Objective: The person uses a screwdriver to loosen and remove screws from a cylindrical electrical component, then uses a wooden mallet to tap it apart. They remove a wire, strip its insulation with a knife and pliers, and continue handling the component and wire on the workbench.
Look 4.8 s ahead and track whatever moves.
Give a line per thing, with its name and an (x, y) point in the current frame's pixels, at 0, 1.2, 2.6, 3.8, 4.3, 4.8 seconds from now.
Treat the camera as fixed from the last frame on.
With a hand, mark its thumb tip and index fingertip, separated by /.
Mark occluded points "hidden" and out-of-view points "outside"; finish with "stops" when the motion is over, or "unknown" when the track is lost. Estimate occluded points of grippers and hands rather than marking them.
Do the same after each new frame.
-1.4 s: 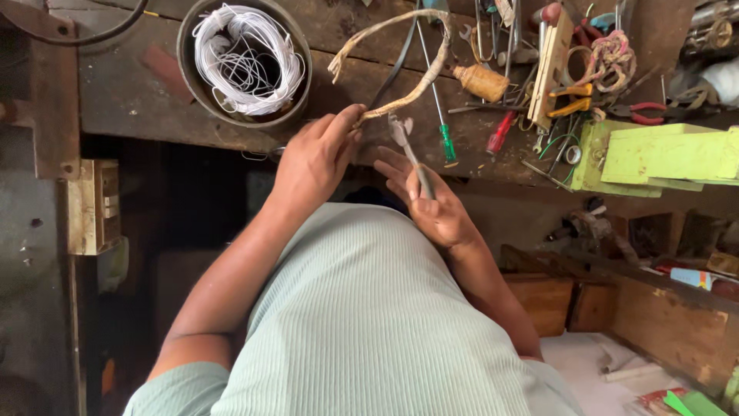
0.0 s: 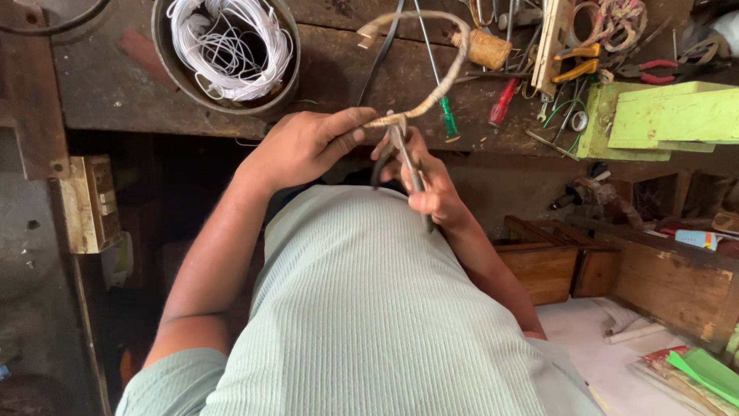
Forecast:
black cable with wrapped end: (372, 124) (360, 127) (384, 119) (396, 115) (402, 138) (374, 127)
curved beige wrapped cable piece: (430, 15) (438, 22) (372, 4) (401, 23) stops
dark metal cutting pliers: (406, 159) (399, 134) (444, 107) (383, 41) stops
tan wooden mallet: (485, 49) (485, 49) (485, 49) (485, 49) (485, 49) (471, 1)
left hand: (360, 137)/(371, 114) (368, 145)/(351, 143) (394, 126)/(374, 137) (396, 92)/(388, 101) (369, 117)/(388, 107) (376, 125)/(386, 126)
right hand: (410, 201)/(390, 176) (391, 164)/(391, 127) (442, 100)/(457, 95) (409, 135)/(393, 117) (476, 69)/(470, 61) (471, 65)/(467, 52)

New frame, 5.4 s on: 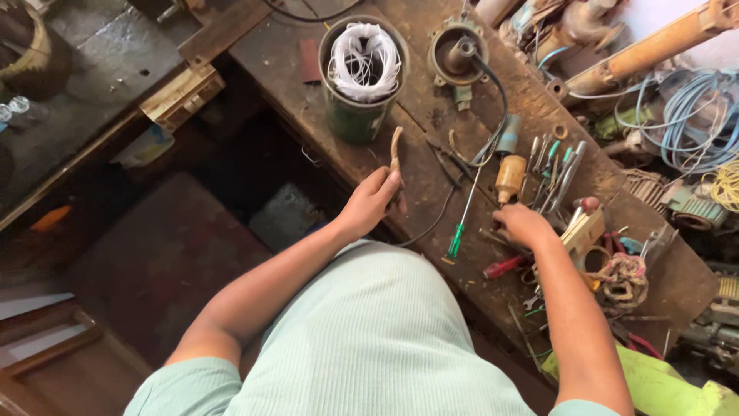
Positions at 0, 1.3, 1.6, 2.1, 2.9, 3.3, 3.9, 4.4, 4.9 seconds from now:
black cable with wrapped end: (396, 173) (385, 194) (383, 200) (388, 208) (393, 185) stops
flat steel knife: hidden (460, 231) (417, 216) (443, 198) (394, 196) (395, 197) (393, 190) (394, 194) (394, 196)
left hand: (397, 174)/(400, 187) (393, 191)/(394, 202) (392, 193)/(384, 207) (397, 203)/(384, 205) (399, 201)/(390, 162) (398, 200)/(390, 164) (394, 189)/(393, 157) (395, 198)/(392, 159) (394, 198)/(393, 159)
right hand: (498, 232)/(493, 220) (467, 219)/(476, 221) (424, 214)/(431, 210) (431, 196)/(439, 197) (386, 205)/(401, 184) (383, 204)/(405, 180) (389, 197)/(402, 170) (390, 204)/(400, 175) (390, 209)/(399, 180)

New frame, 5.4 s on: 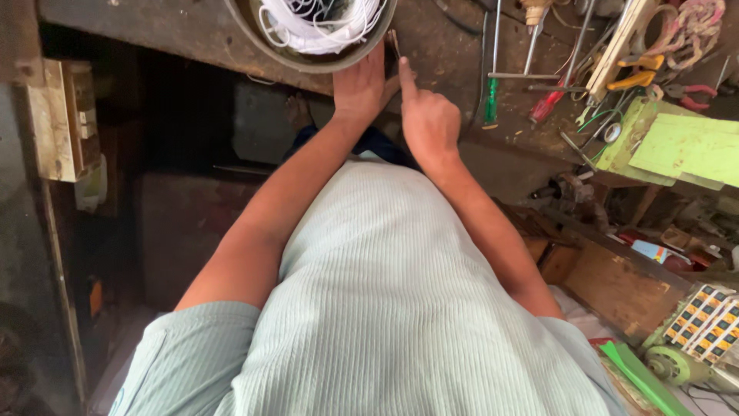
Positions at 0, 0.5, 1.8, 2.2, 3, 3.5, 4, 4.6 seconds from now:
black cable with wrapped end: (394, 55) (405, 66) (501, 134) (508, 161) (501, 160) (492, 164) (491, 154) (491, 102)
flat steel knife: (401, 72) (416, 77) (464, 65) stops
yellow-handled pliers: (632, 73) (632, 73) (632, 73) (632, 73) (632, 73) (632, 73) (632, 73) (616, 73)
left hand: (411, 75)/(379, 23) (413, 75)/(379, 22) (495, 129)/(490, 116) (505, 144)/(498, 138) (495, 147)/(492, 143) (490, 159)/(476, 139) (487, 157)/(480, 140) (510, 102)/(492, 83)
right hand: (411, 101)/(407, 61) (423, 96)/(423, 64) (511, 120)/(503, 126) (511, 142)/(506, 144) (513, 147)/(507, 149) (513, 154)/(501, 154) (538, 123)/(534, 116) (640, 32)/(653, 62)

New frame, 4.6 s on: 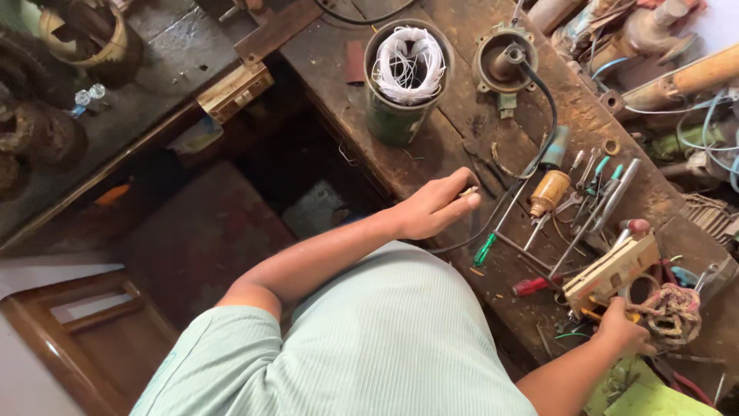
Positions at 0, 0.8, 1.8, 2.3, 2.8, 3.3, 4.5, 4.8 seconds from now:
black cable with wrapped end: (464, 199) (480, 155) (436, 156) (428, 165) (445, 177) (429, 166) (479, 192) (499, 210)
yellow-handled pliers: (597, 310) (491, 267) (432, 298) (414, 319) (406, 326) (452, 390) (469, 266) (490, 276)
pink and beige rope bundle: (672, 314) (535, 256) hidden hidden hidden hidden hidden hidden
left hand: (475, 200)/(471, 192) (478, 139)/(492, 159) (440, 135)/(445, 156) (435, 142)/(439, 164) (454, 156)/(461, 177) (431, 140)/(433, 162) (484, 184)/(487, 192) (507, 203)/(505, 202)
right hand: (622, 288)/(637, 328) (473, 282)/(487, 264) (421, 300)/(430, 294) (402, 320)/(410, 317) (396, 325)/(403, 325) (440, 382)/(447, 383) (460, 311)/(464, 264) (480, 317)/(481, 276)

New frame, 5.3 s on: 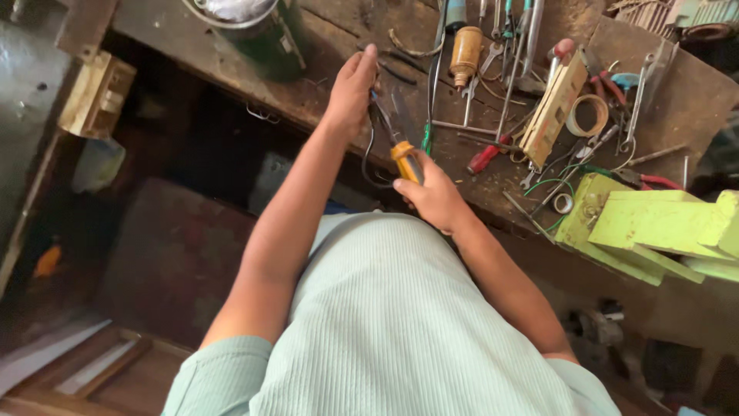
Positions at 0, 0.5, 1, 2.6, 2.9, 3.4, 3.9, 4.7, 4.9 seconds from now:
black cable with wrapped end: (373, 116) (359, 156) (339, 131) (415, 148) (397, 129) (372, 105) (329, 94) (331, 115) (325, 115)
flat steel knife: (403, 113) (403, 113) (403, 113) (403, 113) (403, 113) (403, 113) (403, 113) (416, 123) (417, 127)
yellow-handled pliers: (402, 151) (377, 157) (356, 156) (435, 214) (420, 205) (400, 120) (450, 101) (459, 88) (459, 88)
left hand: (371, 44)/(375, 68) (356, 67)/(340, 89) (365, 71)/(360, 61) unknown
right hand: (395, 185)/(400, 154) (375, 184)/(379, 162) (355, 183)/(368, 152) (415, 243)/(429, 202) (407, 236)/(409, 200) (389, 153)/(397, 122) (442, 121)/(460, 91) (418, 125)/(422, 117) (421, 133)/(426, 123)

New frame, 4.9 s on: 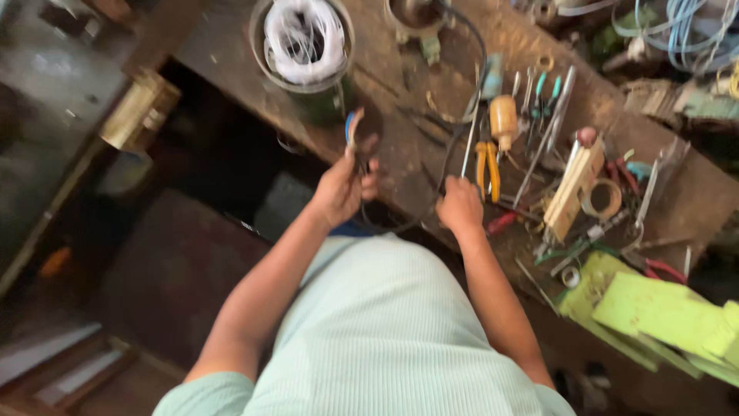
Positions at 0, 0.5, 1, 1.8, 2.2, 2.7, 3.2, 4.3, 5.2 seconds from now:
black cable with wrapped end: (356, 168) (401, 153) (398, 139) (379, 149) (379, 151) (391, 150) (359, 127) (385, 126) (393, 152)
flat steel knife: (439, 187) (427, 170) (409, 142) (389, 147) (395, 134) (402, 130) (478, 190) hidden hidden
yellow-handled pliers: (486, 159) (486, 159) (486, 159) (486, 159) (486, 159) (486, 159) (486, 159) (392, 193) (395, 207)
left hand: (346, 147)/(373, 138) (389, 137)/(423, 134) (390, 121)/(426, 134) (372, 133)/(399, 153) (375, 135)/(401, 156) (390, 142)/(408, 165) (361, 95)/(376, 127) (400, 102)/(406, 110) (405, 123)/(412, 132)
right hand: (441, 193)/(448, 184) (434, 205)/(447, 171) (407, 178)/(420, 145) (374, 190)/(390, 153) (380, 176)/(395, 141) (386, 169)/(404, 136) (477, 194)/(480, 190) (373, 219)/(390, 194) (380, 225)/(411, 211)

